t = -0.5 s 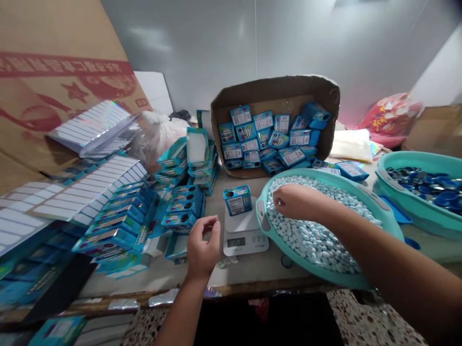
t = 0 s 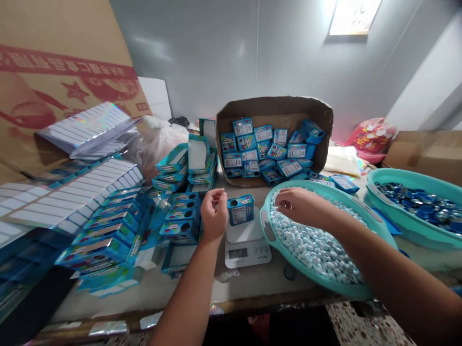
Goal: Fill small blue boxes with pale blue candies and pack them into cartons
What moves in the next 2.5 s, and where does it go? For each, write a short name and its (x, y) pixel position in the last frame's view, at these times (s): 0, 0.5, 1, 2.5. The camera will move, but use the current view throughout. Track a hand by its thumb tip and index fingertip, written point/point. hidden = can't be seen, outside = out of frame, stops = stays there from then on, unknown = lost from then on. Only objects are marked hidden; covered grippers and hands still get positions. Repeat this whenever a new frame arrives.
left hand: (224, 191)/(221, 190) (219, 191)/(219, 189) (217, 189)/(219, 187) (214, 190)/(215, 190)
right hand: (280, 208)/(282, 213) (280, 216)/(282, 218) (262, 198)/(262, 198) (243, 199)/(234, 200)

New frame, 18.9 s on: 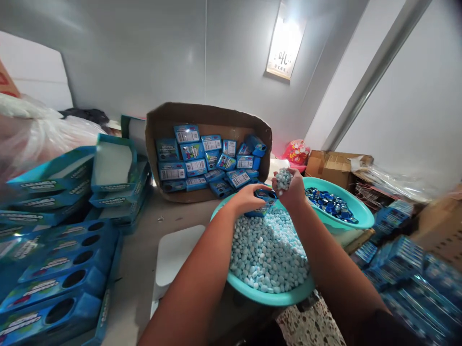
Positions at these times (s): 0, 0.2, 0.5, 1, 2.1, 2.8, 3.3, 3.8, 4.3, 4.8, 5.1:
left hand: (262, 206)/(273, 192) (261, 206)/(272, 192) (262, 206)/(272, 192) (273, 204)/(270, 192) (266, 197)/(265, 193) (268, 199)/(261, 189) (266, 203)/(262, 191) (267, 203)/(262, 191) (269, 205)/(264, 193) stops
right hand: (286, 170)/(283, 170) (286, 168)/(284, 172) (286, 171)/(283, 173) (284, 175)/(280, 175) (268, 184)/(259, 187) (274, 189)/(272, 190) (255, 227)/(253, 225) (257, 216)/(255, 213) (270, 167)/(271, 173) (273, 170)/(273, 174) (274, 171)/(276, 175)

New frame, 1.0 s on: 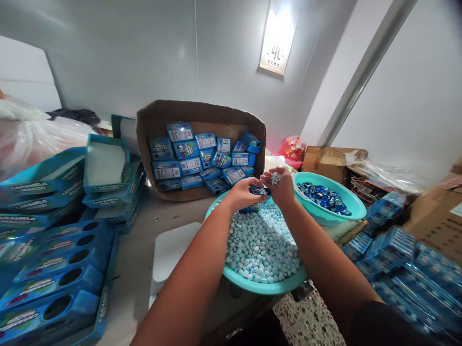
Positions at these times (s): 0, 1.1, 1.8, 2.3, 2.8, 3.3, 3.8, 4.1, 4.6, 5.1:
right hand: (277, 170)/(272, 170) (261, 179)/(253, 183) (268, 184)/(265, 185) (249, 222)/(248, 220) (250, 211)/(249, 208) (262, 163)/(264, 168) (265, 165)/(266, 169) (267, 167)/(269, 170) (270, 170)/(270, 173) (271, 169)/(270, 174)

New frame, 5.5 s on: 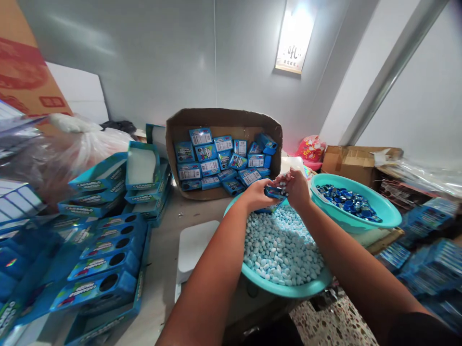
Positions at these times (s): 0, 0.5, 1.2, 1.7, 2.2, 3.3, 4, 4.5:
small blue candy box: (274, 195) (272, 195) (272, 196) (272, 195) (270, 194) (252, 168) (193, 231) (189, 235)
left hand: (281, 202)/(278, 189) (280, 202)/(277, 197) (280, 201)/(276, 197) (280, 202)/(275, 199) (279, 201)/(274, 198) (248, 153)/(237, 152) (199, 232)/(190, 219) (194, 231)/(188, 215)
right hand: (290, 166)/(289, 179) (287, 166)/(285, 178) (283, 175)/(288, 186) (281, 185)/(286, 192) (276, 184)/(280, 194) (261, 197)/(262, 198) unknown

